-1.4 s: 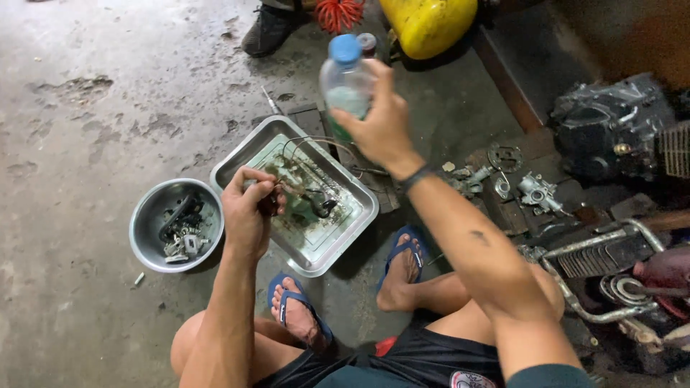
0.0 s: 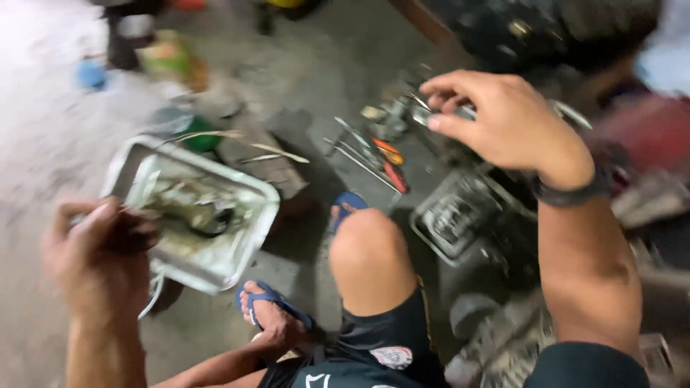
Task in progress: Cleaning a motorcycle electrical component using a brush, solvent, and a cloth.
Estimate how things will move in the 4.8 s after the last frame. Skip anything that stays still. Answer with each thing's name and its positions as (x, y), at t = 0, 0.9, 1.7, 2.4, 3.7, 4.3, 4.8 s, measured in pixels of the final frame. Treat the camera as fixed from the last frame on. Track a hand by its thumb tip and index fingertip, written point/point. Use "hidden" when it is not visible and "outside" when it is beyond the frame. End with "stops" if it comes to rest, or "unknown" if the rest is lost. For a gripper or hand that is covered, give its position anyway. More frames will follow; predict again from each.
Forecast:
copper stator coil with wires: (132, 228) outside outside outside (133, 347) (131, 350) (117, 362)
dirty grey-beige rag: hidden (170, 199) (170, 199) (134, 314) (184, 368) (165, 356) (153, 355)
left hand: (101, 213)/(98, 214) outside outside/(16, 380) outside (116, 351)/(105, 341) (114, 353)/(112, 343) (93, 372)/(92, 358)
right hand: (437, 125)/(428, 92) (10, 363)/outside (209, 220)/(208, 203) (132, 281)/(133, 273) (140, 326)/(141, 328) (137, 329)/(141, 334) (129, 311)/(123, 312)

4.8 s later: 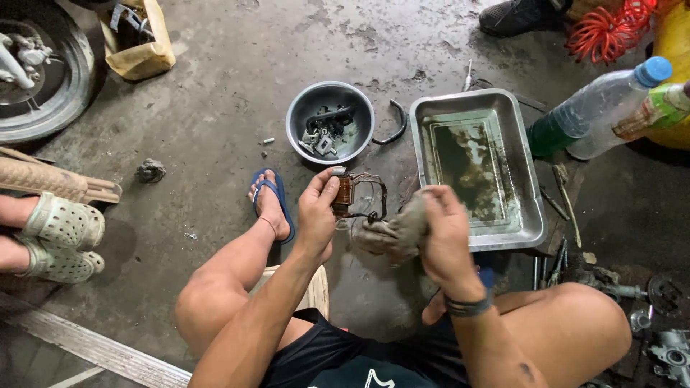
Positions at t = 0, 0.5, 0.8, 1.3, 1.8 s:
copper stator coil with wires: (344, 192) (325, 178) (315, 177) (332, 184) (325, 180)
dirty grey-beige rag: (395, 231) (406, 203) (395, 213) (366, 196) (378, 203)
left hand: (333, 179)/(338, 170) (313, 167)/(320, 156) (302, 162)/(308, 150) (321, 169)/(329, 156) (312, 164)/(322, 151)
right hand: (429, 195)/(423, 189) (440, 196)/(422, 182) (419, 202)/(422, 180) (369, 195)/(363, 202) (374, 202)/(376, 208)

